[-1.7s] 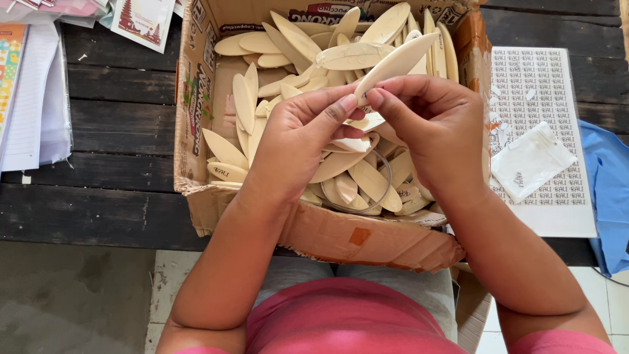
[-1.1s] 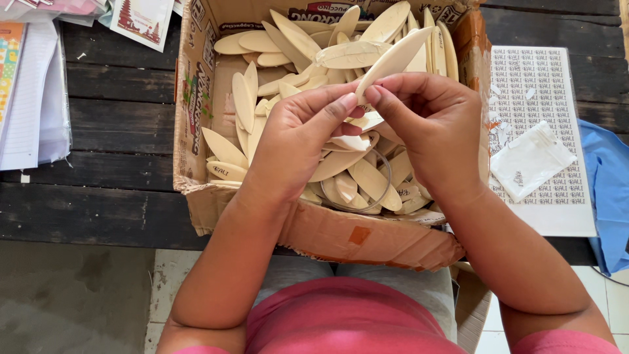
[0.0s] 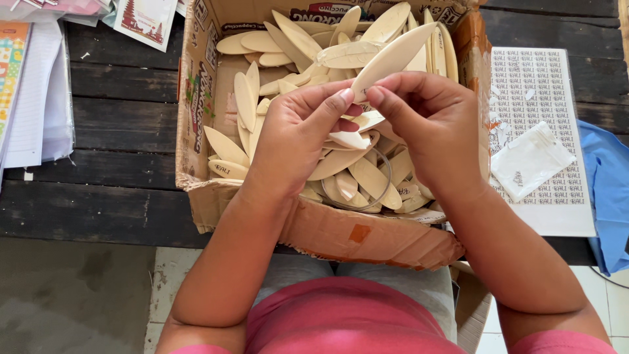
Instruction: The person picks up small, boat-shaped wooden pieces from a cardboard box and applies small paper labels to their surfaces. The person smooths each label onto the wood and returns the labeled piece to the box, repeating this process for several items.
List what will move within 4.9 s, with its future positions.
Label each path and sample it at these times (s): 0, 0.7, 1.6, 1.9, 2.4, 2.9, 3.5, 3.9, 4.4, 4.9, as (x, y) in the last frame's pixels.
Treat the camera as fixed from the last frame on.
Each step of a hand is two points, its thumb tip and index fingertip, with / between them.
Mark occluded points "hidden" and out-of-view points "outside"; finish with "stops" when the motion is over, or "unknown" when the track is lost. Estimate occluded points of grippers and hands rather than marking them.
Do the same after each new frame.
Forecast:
boat-shaped wooden piece: (392, 60) (391, 60) (389, 62) (392, 66) (395, 68) (392, 65) (404, 73) (397, 75) (398, 76) (415, 45)
left hand: (350, 93)/(361, 83) (355, 96)/(365, 85) (360, 101)/(368, 90) (355, 100)/(362, 96) (362, 100)/(365, 101) (355, 102)/(361, 93) (357, 102)/(369, 101) (359, 99)/(361, 94) (351, 91)/(360, 87) (322, 87)/(329, 61)
right hand: (373, 90)/(378, 88) (366, 92)/(371, 89) (363, 98)/(368, 97) (362, 97)/(362, 97) (364, 96)/(371, 98) (376, 90)/(433, 53) (399, 80)/(448, 61) (394, 79)/(437, 53) (394, 80)/(435, 55) (483, 44)/outside

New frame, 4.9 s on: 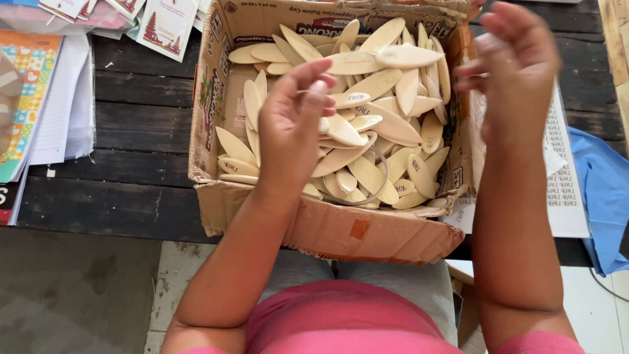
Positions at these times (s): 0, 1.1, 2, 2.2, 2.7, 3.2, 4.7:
boat-shaped wooden piece: hidden (309, 99) (368, 101) (368, 116) (370, 121) (371, 124) (372, 130)
left hand: (324, 87)/(331, 66) (317, 132)/(301, 50) (352, 112)/(362, 99) (353, 120)/(365, 102) (360, 118)/(369, 107) (360, 122)/(372, 113) (358, 129)/(370, 120)
right hand: (470, 52)/(487, 8) (528, 56)/(532, 51) (493, 120)/(501, 119) (483, 130)/(496, 131) (494, 123)/(500, 128) (505, 116)/(504, 119) (497, 119)/(506, 120)

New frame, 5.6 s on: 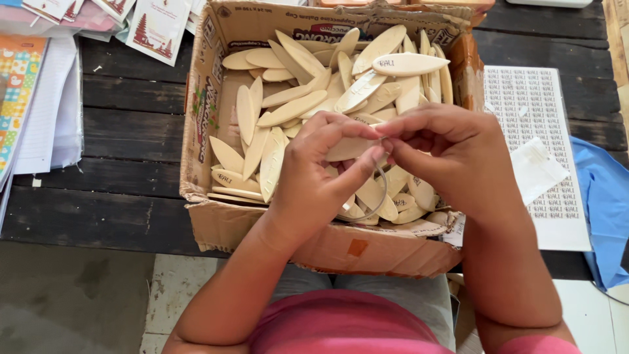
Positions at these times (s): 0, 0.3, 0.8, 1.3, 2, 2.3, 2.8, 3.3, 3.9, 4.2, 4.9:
left hand: (377, 148)/(381, 133) (371, 142)/(374, 132) (372, 142)/(371, 137) (367, 142)/(368, 139) (375, 140)/(372, 133) (379, 137)/(372, 132) (378, 137)/(374, 132) stops
right hand: (381, 148)/(375, 135) (382, 149)/(388, 131) (385, 152)/(391, 126) (385, 152)/(393, 126) (392, 141)/(400, 120) (392, 142)/(404, 118) (391, 142)/(407, 122) (391, 144)/(412, 126) (389, 145)/(415, 129) stops

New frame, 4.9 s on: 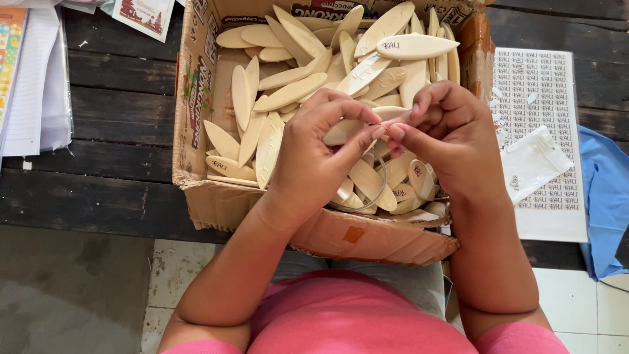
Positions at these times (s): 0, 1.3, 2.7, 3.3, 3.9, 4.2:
left hand: (379, 127)/(378, 120) (383, 128)/(367, 125) (385, 129)/(373, 126) (387, 130)/(376, 127) (384, 125)/(382, 119) (389, 131)/(384, 106)
right hand: (391, 131)/(420, 119) (394, 131)/(430, 119) (392, 132)/(436, 121) (392, 133)/(436, 123) (396, 128)/(441, 119) (397, 128)/(440, 117)

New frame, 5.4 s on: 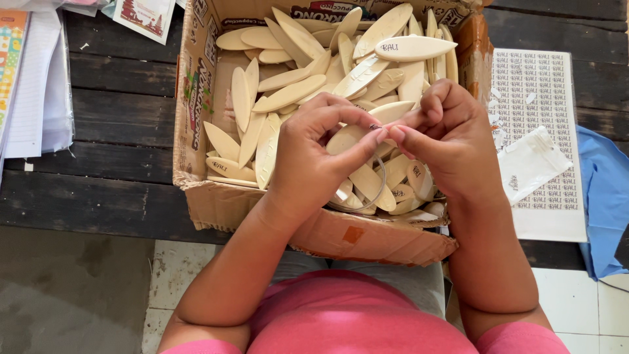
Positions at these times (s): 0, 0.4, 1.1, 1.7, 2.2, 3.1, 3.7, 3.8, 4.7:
boat-shaped wooden piece: (369, 126) (368, 127) (370, 122) (373, 124) (365, 113) (364, 118) (364, 128) (365, 126) (374, 102)
small BALI label: (376, 127) (374, 129) (383, 130) (387, 128) (377, 117) (372, 126) (378, 140) (382, 140) (388, 106)
left hand: (385, 130)/(378, 126) (384, 133)/(376, 130) (386, 132)/(375, 130) (395, 136)/(387, 121) (374, 120)/(373, 110) (368, 127)/(365, 122) (377, 136)/(371, 127) (380, 136)/(371, 124) (377, 106)/(378, 98)
right hand: (392, 129)/(436, 121) (389, 133)/(435, 123) (394, 130)/(444, 120) (394, 129)/(443, 120) (406, 114)/(447, 112) (554, 101)/(585, 111) (384, 143)/(388, 134) (391, 140)/(396, 133) (395, 108)/(404, 88)

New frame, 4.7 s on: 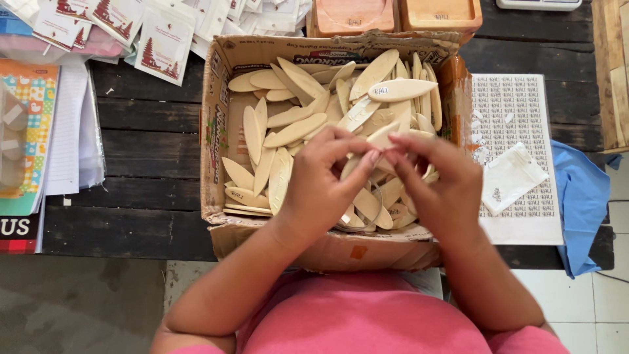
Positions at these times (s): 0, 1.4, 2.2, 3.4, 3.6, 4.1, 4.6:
boat-shaped wooden piece: (371, 148) (384, 131) (390, 138) (383, 125) (382, 126) stops
small BALI label: (382, 150) (436, 141) (376, 158) (360, 144) (360, 145) (357, 142) (351, 144)
left hand: (373, 153)/(373, 145) (350, 149)/(357, 125) (353, 152)/(362, 128) (348, 149)/(358, 125) (347, 149)/(358, 126) (353, 152)/(358, 127) (344, 147)/(350, 131)
right hand: (388, 152)/(395, 135) (450, 110)/(469, 96) (384, 155)/(383, 153) (365, 142)/(368, 141) (364, 142)/(367, 141) (363, 142)/(366, 142) (360, 145)/(362, 142)

